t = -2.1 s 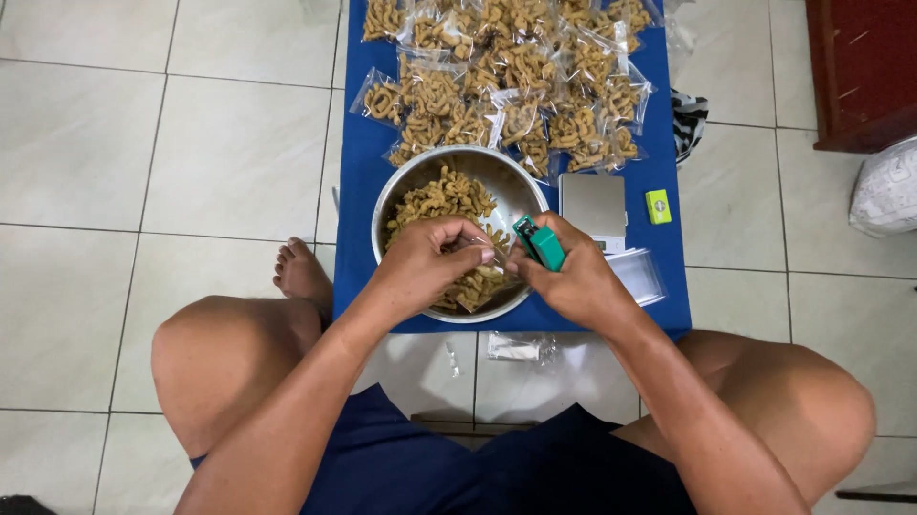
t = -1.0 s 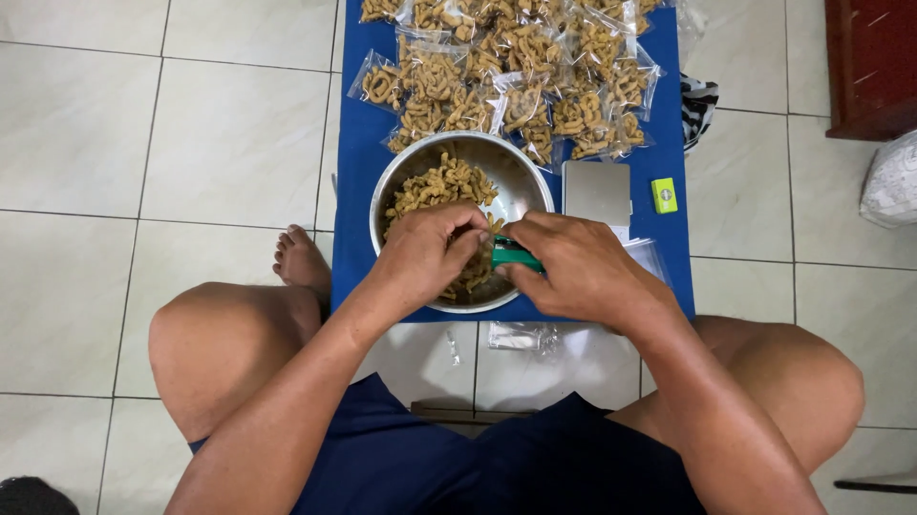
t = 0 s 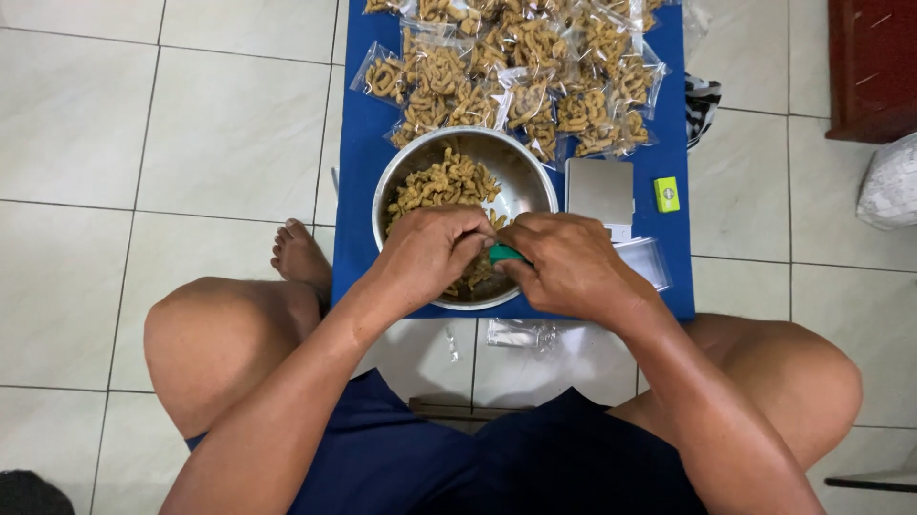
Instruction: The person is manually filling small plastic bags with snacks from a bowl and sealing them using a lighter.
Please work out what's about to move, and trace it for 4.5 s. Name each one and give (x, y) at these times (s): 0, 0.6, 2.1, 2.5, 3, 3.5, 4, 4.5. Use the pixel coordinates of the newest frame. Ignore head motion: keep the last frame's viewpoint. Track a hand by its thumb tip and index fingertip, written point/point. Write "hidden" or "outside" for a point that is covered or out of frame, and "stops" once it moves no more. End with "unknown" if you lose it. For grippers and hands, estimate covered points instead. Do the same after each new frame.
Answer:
green stapler: (509, 255) (567, 273) (560, 289) stops
small clear snack bag: (476, 263) (481, 236) (592, 150) (601, 99) stops
small clear plastic bag: hidden hidden (623, 263) (623, 263) (623, 263) (629, 265) (639, 265) (660, 255)
left hand: (482, 232)/(493, 238) (466, 190)/(474, 190) (513, 208)/(497, 181) (493, 200)/(490, 179) (490, 207)/(489, 193) (493, 210)/(489, 195) (497, 213)/(492, 198) (515, 230)/(514, 212)
right hand: (504, 265)/(503, 242) (556, 271)/(581, 242) (592, 156)/(591, 157) (650, 159)/(647, 160) (641, 265)/(674, 253) (651, 265)/(662, 263) (656, 254)/(656, 251) (680, 229)/(666, 234)

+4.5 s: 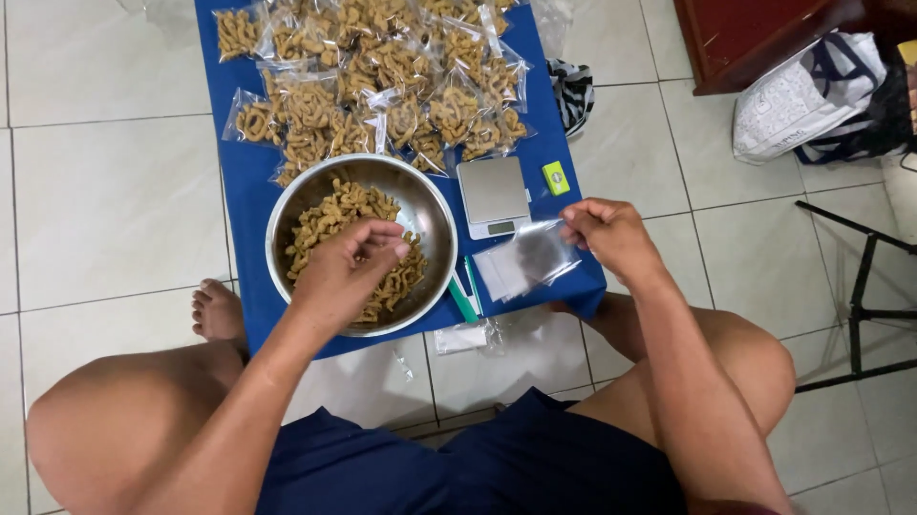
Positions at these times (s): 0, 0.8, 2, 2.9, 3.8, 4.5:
small clear plastic bag: (533, 253) (393, 218) (367, 239) (362, 269) (343, 261) (341, 270)
left hand: (405, 255)/(404, 237) (400, 240)/(403, 244) (375, 228)/(374, 237) (374, 241)/(384, 247) (361, 233)/(358, 244) (402, 301)/(381, 210)
right hand: (570, 217)/(560, 224) (473, 205)/(459, 204) (408, 237)/(418, 219) (399, 242)/(409, 240) (393, 263)/(383, 251) (414, 272)/(404, 268)

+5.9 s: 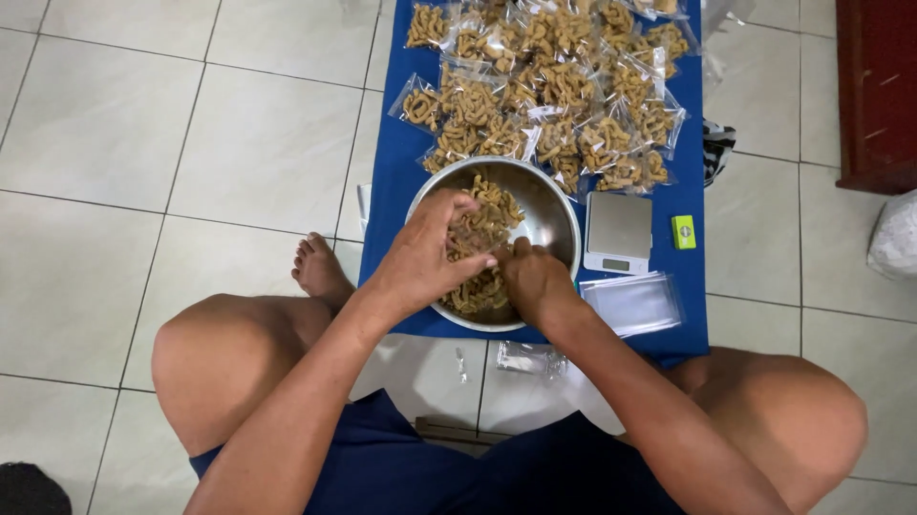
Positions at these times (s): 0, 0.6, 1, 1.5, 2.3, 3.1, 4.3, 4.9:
small clear plastic bag: (476, 237) (480, 244) (491, 251) (498, 254) (482, 251) (485, 246) (506, 251) (506, 248)
left hand: (487, 253)/(472, 201) (494, 264)/(480, 216) (501, 273)/(490, 224) (508, 288)/(496, 243) (493, 272)/(479, 227) (505, 264)/(485, 221) (507, 277)/(495, 233) (505, 267)/(493, 220)
right hand: (508, 282)/(515, 263) (554, 244)/(541, 217) (553, 250)/(530, 223) (535, 249)/(514, 225) (506, 312)/(515, 270) (524, 278)/(512, 257) (535, 248)/(511, 221) (535, 251)/(525, 237)

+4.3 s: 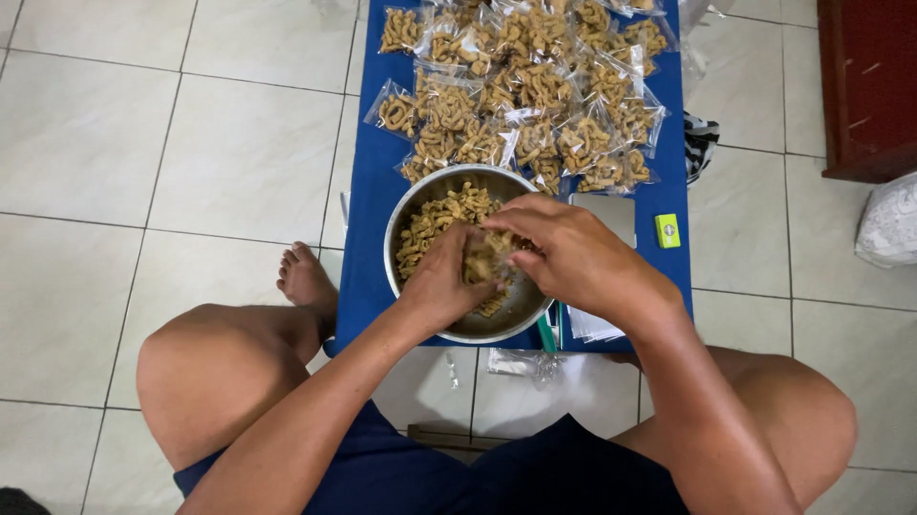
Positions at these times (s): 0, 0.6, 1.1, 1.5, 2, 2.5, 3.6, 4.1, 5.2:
small clear plastic bag: (489, 257) (489, 254) (492, 240) (492, 238) (494, 235) (493, 242) (459, 219) (473, 243) (492, 256)
left hand: (493, 283)/(479, 239) (489, 273)/(476, 227) (488, 259)/(488, 217) (488, 257)/(486, 234) (504, 253)/(507, 234) (499, 272)/(498, 244) (466, 229)/(453, 196) (482, 259)/(476, 222) (500, 279)/(489, 239)
right hand: (515, 254)/(491, 228) (516, 257)/(506, 243) (529, 225)/(526, 239) (530, 241)/(525, 238) (528, 235)/(516, 237) (533, 234)/(527, 252) (488, 286)/(494, 287) (547, 258)/(522, 255) (536, 260)/(522, 240)

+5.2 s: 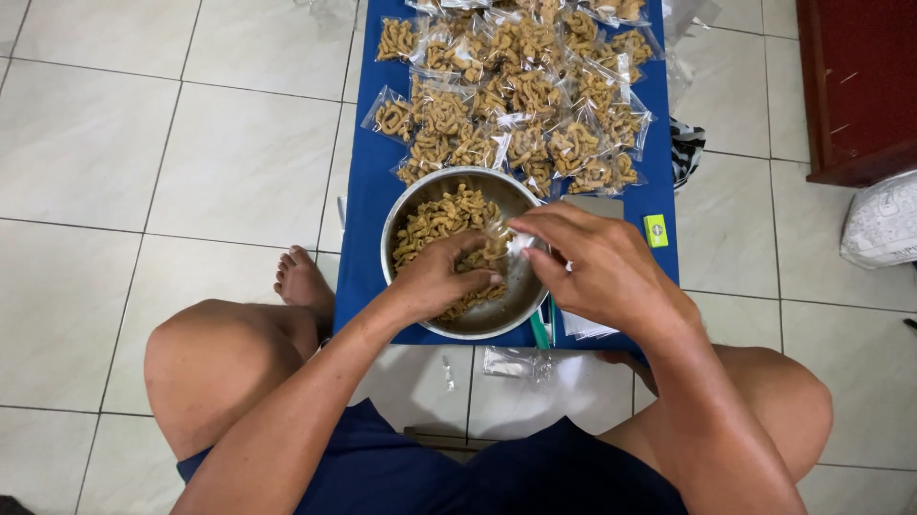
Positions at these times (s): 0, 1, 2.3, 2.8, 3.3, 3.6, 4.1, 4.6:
small clear plastic bag: (490, 250) (493, 257) (505, 245) (497, 251) (526, 243) (619, 205) (596, 226) (600, 223)
left hand: (497, 274)/(487, 235) (505, 279)/(508, 254) (503, 239)/(503, 218) (484, 213)/(494, 229) (489, 230)/(489, 217) (476, 221)/(476, 210) stops
right hand: (533, 252)/(520, 233) (526, 254)/(518, 256) (537, 231)/(524, 228) (529, 234)/(526, 221) (547, 237)/(547, 241) (644, 200)/(643, 204) (620, 225)/(621, 225) (651, 232)/(652, 217)

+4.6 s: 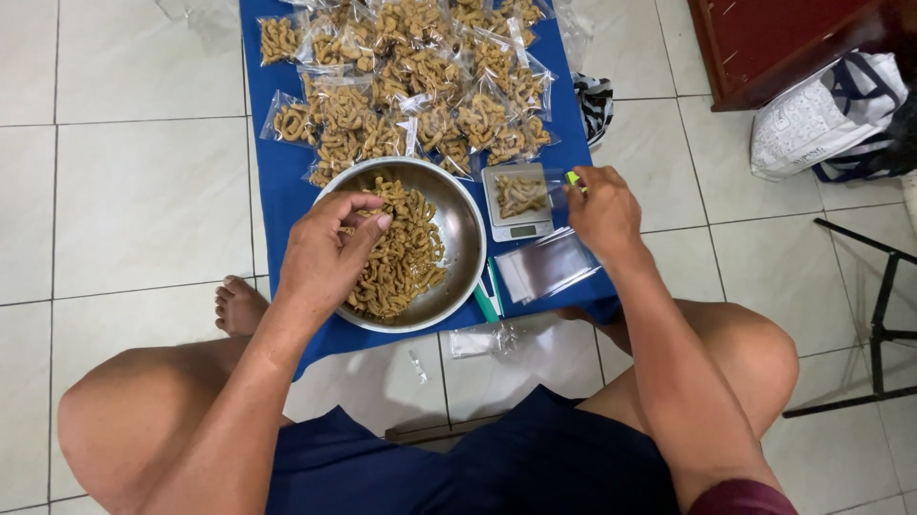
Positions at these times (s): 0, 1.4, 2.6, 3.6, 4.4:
small clear plastic bag: (524, 193) (524, 196) (553, 152) (549, 164) (542, 173)
right hand: (573, 193)/(572, 178) (557, 184)/(562, 184) (606, 141)/(601, 144) (597, 153)/(595, 156) (584, 162)/(582, 165)

